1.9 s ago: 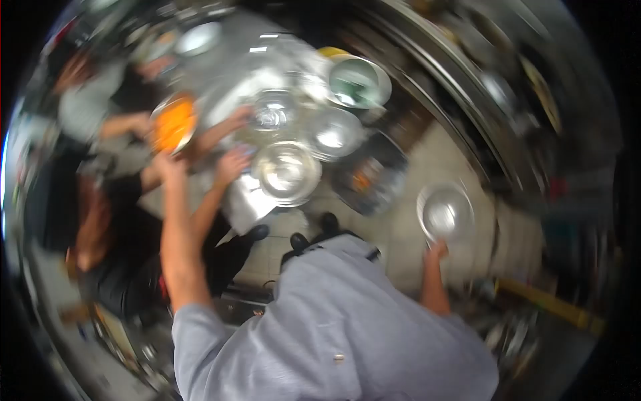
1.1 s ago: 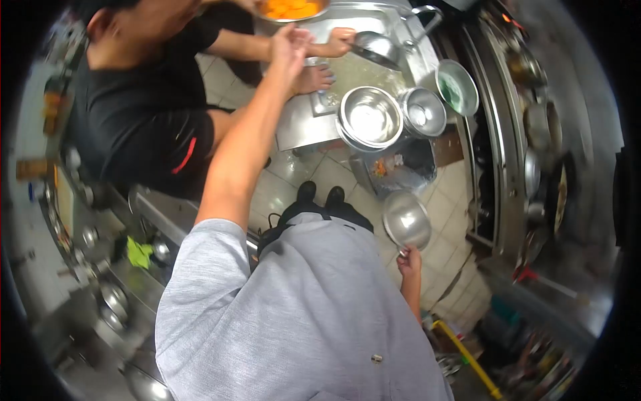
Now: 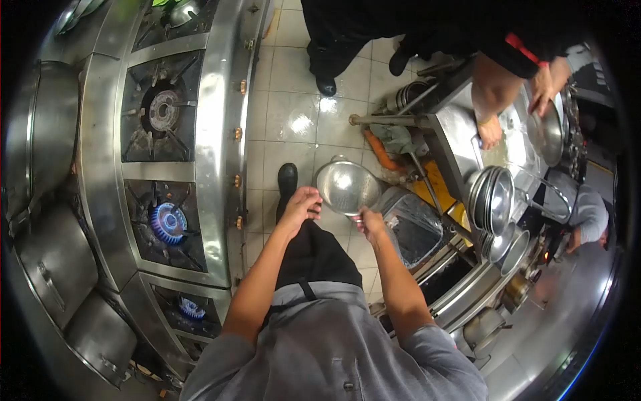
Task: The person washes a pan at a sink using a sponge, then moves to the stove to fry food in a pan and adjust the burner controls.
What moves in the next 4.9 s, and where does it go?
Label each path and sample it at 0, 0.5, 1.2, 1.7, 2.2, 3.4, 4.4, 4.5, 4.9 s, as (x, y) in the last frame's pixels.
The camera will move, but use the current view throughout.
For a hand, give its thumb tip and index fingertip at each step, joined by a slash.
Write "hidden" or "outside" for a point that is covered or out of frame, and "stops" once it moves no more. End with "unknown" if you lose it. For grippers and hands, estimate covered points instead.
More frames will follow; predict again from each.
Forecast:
steel colander with handles: (348, 187) (364, 85) (427, 65) hidden hidden hidden hidden hidden hidden
grey frying pan with black handle: hidden hidden hidden hidden hidden (394, 394) (391, 380) (395, 375) (426, 375)
left hand: (316, 196)/(316, 193) (307, 158)/(307, 157) (326, 120)/(328, 118) (338, 136)/(338, 132) (405, 207)/(393, 159) (322, 325)/(319, 320) (342, 366)/(339, 358) (332, 365)/(329, 357) (305, 362)/(303, 352)
right hand: (360, 207)/(357, 213) (360, 106)/(356, 106) (416, 66)/(413, 61) (385, 72)/(375, 66) (370, 209)/(365, 206) (378, 392)/(375, 395) (356, 399)/(355, 400) (359, 395)/(358, 396) (389, 390)/(388, 389)

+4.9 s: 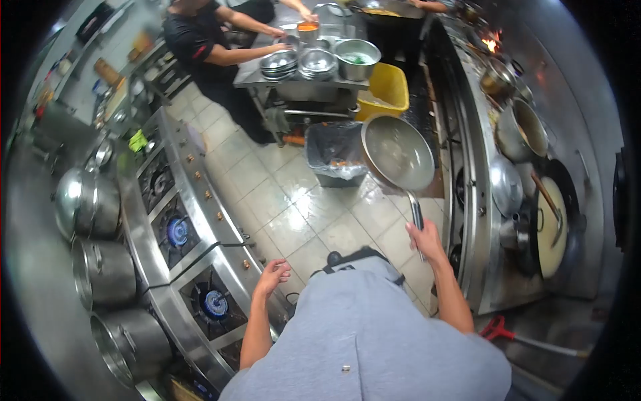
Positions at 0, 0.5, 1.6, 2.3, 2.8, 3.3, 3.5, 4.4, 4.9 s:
grey frying pan with black handle: (398, 153) (412, 117) (501, 250) (533, 306) (510, 292) (332, 200) (282, 194) (240, 156) (223, 149)
left hand: (286, 266)/(286, 262) (271, 256)/(270, 254) (333, 234)/(330, 229) (338, 268)/(334, 263) (373, 256)/(370, 252) (348, 221)/(353, 237) (308, 213)/(311, 216) (248, 168)/(247, 170) (232, 154)/(229, 155)
right hand: (408, 226)/(413, 231) (409, 179)/(412, 183) (473, 298)/(471, 304) (511, 334)/(514, 335) (489, 327)/(487, 330) (342, 239)/(342, 243) (299, 230)/(303, 229) (382, 177)/(381, 180) (318, 127)/(317, 129)

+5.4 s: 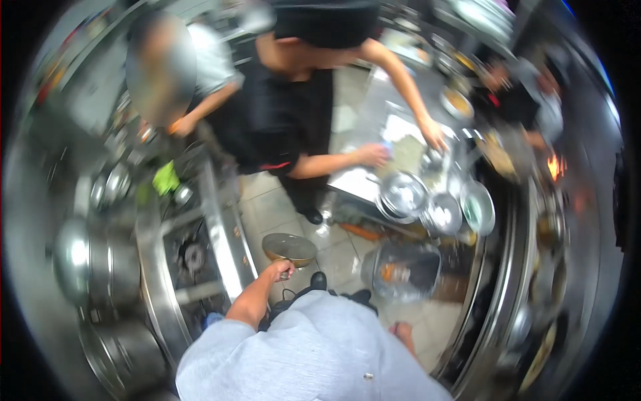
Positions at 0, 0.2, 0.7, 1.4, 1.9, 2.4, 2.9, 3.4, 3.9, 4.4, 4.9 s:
grey frying pan with black handle: (289, 249) (291, 247) (294, 238) (292, 196) (307, 177) (320, 226) (396, 271) (449, 287) (459, 284) (459, 302) (460, 300)
blue and green sponge: (386, 150) (386, 150) (386, 150) (463, 206) (485, 196) (486, 227) (384, 259) (434, 274) (421, 286) (415, 259) (412, 267)
left hand: (294, 270)/(292, 269) (289, 265)/(285, 264) (272, 263)/(270, 264) (258, 262)/(253, 258) (268, 258)/(261, 252) (272, 282)/(270, 275) (343, 300)/(342, 296) (403, 320)/(402, 315) (419, 319)/(415, 315) (420, 331)/(416, 326) (422, 332)/(418, 326)
right hand: (396, 323)/(393, 325) (393, 325)/(390, 324) (463, 248)/(462, 250) (464, 215)/(470, 199) (481, 201)/(490, 201) (499, 227)/(487, 221) (396, 252)/(393, 256) (440, 281)/(440, 279) (440, 292)/(439, 289) (433, 272)/(436, 269) (430, 288)/(435, 280)

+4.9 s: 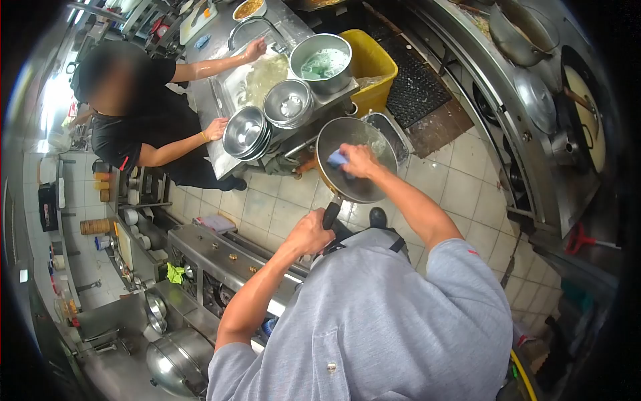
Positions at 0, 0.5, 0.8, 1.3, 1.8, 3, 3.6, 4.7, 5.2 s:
grey frying pan with black handle: (357, 160) (339, 148) (328, 140) (301, 147) (197, 167) (180, 90) (196, 77) (213, 75) (212, 73)
blue and green sponge: (339, 158) (373, 156) (397, 178) (369, 75) (327, 61) stops
left hand: (332, 235)/(327, 229) (317, 217)/(309, 206) (295, 215)/(294, 205) (277, 241)/(276, 226) (210, 257)/(210, 248) (165, 149)/(166, 149) (183, 131)/(184, 129) (207, 133)/(207, 131) (198, 131)/(201, 129)
right hand: (347, 168)/(346, 157) (371, 160)/(379, 151) (392, 180)/(402, 171) (354, 83)/(360, 67) (294, 52)/(297, 44) (268, 57)/(271, 55) (243, 51)/(243, 52) (239, 72)/(240, 76) (212, 73)/(211, 75)

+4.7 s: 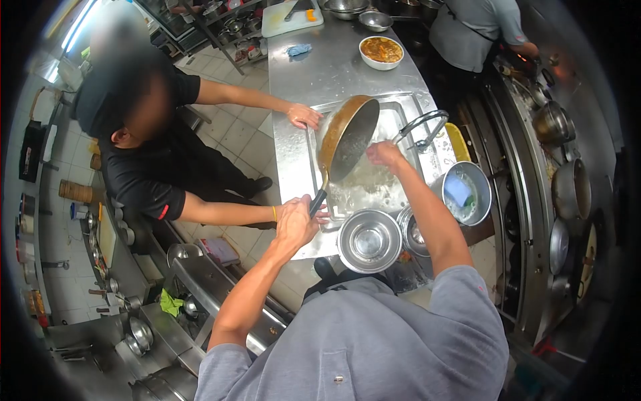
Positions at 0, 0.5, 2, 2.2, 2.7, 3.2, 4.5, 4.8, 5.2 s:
grey frying pan with black handle: (349, 138) (370, 152) (354, 134) (343, 132) (327, 145) (286, 221) (535, 286) (497, 291) (448, 341)
left hand: (316, 217)/(314, 211) (327, 229)/(325, 223) (299, 220)/(299, 209) (290, 227)/(291, 215) (279, 260)/(279, 245) (277, 327)/(268, 314) (370, 397)/(351, 391) outside outside
right hand: (372, 147)/(368, 150) (340, 129)/(335, 128) (405, 145)/(405, 143) (407, 143)/(407, 142) (398, 133)/(399, 130) (442, 214)/(443, 207) (475, 339)/(474, 339) (482, 310)/(483, 312) (467, 349)/(472, 349)

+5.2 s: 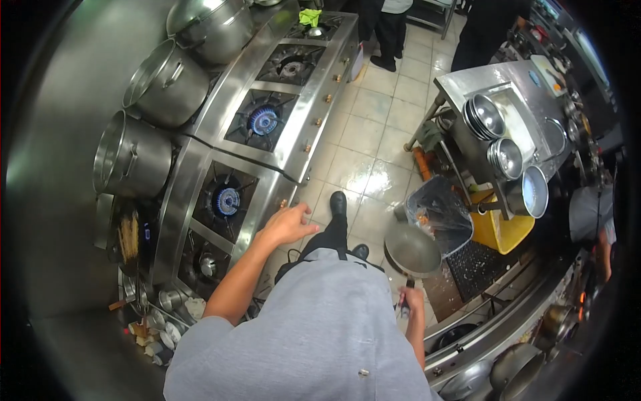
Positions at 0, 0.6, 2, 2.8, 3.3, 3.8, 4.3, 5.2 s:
grey frying pan with black handle: (412, 251) (359, 172) hidden hidden hidden hidden hidden hidden
left hand: (317, 229)/(306, 212) (303, 219)/(294, 209) (323, 196)/(316, 189) (396, 219)/(394, 210) (442, 357)/(450, 340) outside (471, 387)/(463, 386) (476, 380)/(475, 379)
right hand: (400, 287)/(404, 293) (386, 207)/(392, 205) (347, 178)/(347, 174) (362, 312)/(365, 311) (426, 342)/(426, 340) (421, 356)/(421, 353) (410, 357)/(409, 356) (519, 301)/(520, 293)

